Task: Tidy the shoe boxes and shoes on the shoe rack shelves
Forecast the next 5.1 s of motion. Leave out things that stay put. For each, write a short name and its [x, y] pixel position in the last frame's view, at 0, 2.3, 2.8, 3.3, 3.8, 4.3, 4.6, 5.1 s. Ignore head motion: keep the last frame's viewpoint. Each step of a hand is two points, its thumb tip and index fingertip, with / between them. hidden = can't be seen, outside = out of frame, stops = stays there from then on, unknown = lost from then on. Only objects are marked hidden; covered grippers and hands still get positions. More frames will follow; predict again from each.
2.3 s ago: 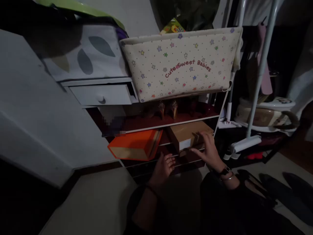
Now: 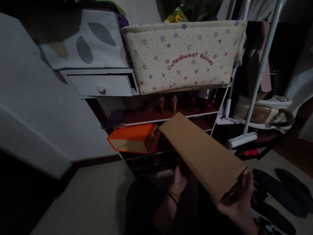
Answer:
brown cardboard shoe box: [203, 157] [194, 130] stops
orange shoe box: [134, 139] [134, 139] [134, 139] [134, 139] [134, 139] [134, 139] [137, 140] [144, 142]
left hand: [181, 159]/[183, 153] [183, 134]/[177, 128] [182, 130]/[176, 125] [181, 130]/[174, 125] [172, 153]/[167, 149] [111, 146]/[115, 147] [108, 146]/[117, 144] [118, 151]/[126, 149]
right hand: [211, 194]/[247, 170] [209, 135]/[207, 132] [214, 128]/[205, 126] [212, 128]/[204, 128] [215, 137]/[210, 134] [179, 155]/[177, 155] [160, 144]/[158, 147] [160, 139]/[160, 141]

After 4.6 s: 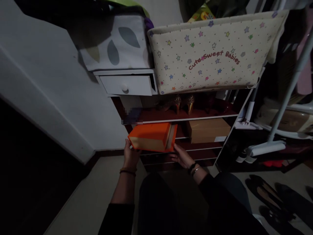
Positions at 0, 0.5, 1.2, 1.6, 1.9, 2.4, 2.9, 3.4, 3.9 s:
orange shoe box: [153, 137] [159, 140] [169, 137] [173, 134] stops
left hand: [127, 140]/[135, 139] [136, 146]/[142, 144] [154, 141]/[155, 138] [157, 136]/[160, 135] [157, 133]/[158, 132] [156, 133]/[159, 131] stops
right hand: [173, 143]/[172, 145] [174, 138]/[174, 140] [187, 136]/[184, 138] [188, 143]/[192, 142] [187, 147]/[189, 142] [231, 133]/[237, 131] [225, 127]/[221, 129] stops

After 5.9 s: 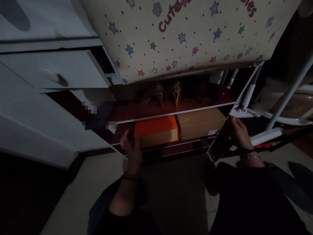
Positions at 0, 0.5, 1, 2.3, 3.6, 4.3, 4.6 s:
glittery gold high-heeled shoe: [159, 91] [157, 92] [143, 99] [138, 99] [135, 99] stops
glittery gold high-heeled shoe: [177, 91] [177, 91] [177, 91] [168, 95] [155, 96] stops
left hand: [136, 133]/[132, 129] [159, 97]/[149, 93] [147, 94]/[140, 90] [147, 101]/[139, 92] [144, 105]/[120, 95] [197, 89]/[186, 88] [200, 86]/[187, 86]
right hand: [232, 117]/[227, 117] [245, 115]/[238, 115] [244, 115]/[239, 116] [158, 97]/[163, 91] [161, 105]/[171, 89] [237, 103]/[244, 94] [239, 102]/[245, 96]

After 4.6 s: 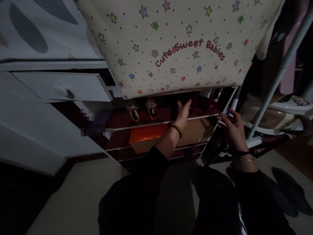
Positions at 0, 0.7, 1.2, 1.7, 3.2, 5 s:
dark red high-heeled shoe: [191, 102] [174, 104] [171, 104] stops
dark red high-heeled shoe: [209, 106] [209, 105] [210, 104] [202, 101] [188, 103] [186, 104]
left hand: [191, 100]/[180, 98] [180, 103]/[174, 102] [178, 105]/[172, 104] [179, 105]/[172, 103] [178, 103]/[171, 101] [175, 102]/[171, 95]
right hand: [222, 116]/[228, 110] [213, 105]/[219, 104] [208, 106]/[212, 103] [196, 103]/[201, 100] [184, 99]/[186, 99] [186, 101]/[186, 97]

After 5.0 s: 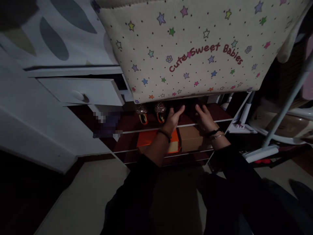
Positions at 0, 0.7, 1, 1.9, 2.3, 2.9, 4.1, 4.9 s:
brown cardboard shoe box: [195, 138] [195, 138] [195, 138] [195, 138] [195, 138] [195, 138] [197, 139] [209, 147]
orange shoe box: [154, 142] [154, 142] [154, 142] [154, 142] [154, 142] [154, 142] [154, 142] [147, 145]
left hand: [184, 106]/[180, 99] [178, 133]/[171, 125] [172, 150]/[166, 137] [154, 191]/[145, 151] [176, 161]/[162, 170] [136, 152]/[134, 148] [135, 156]/[134, 154] [125, 153]/[132, 152]
right hand: [196, 105]/[195, 100] [201, 128]/[204, 121] [190, 147]/[191, 136] [198, 171]/[201, 136] [191, 133]/[187, 133] [202, 117]/[210, 104] [193, 142]/[198, 129] [207, 169]/[196, 168]

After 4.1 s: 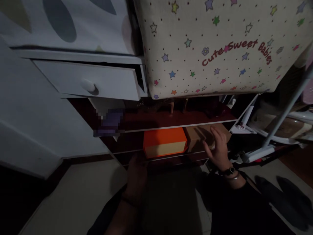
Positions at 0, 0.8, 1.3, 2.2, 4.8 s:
brown cardboard shoe box: [205, 138] [214, 147] [212, 145] [208, 143] [208, 143]
orange shoe box: [165, 142] [157, 145] [152, 146] [153, 147] [153, 151]
left hand: [139, 156]/[138, 155] [129, 154]/[137, 153] [124, 155]/[132, 153] [129, 158]/[133, 155] [161, 178]/[160, 189]
right hand: [204, 142]/[211, 128] [215, 169]/[205, 169] unknown

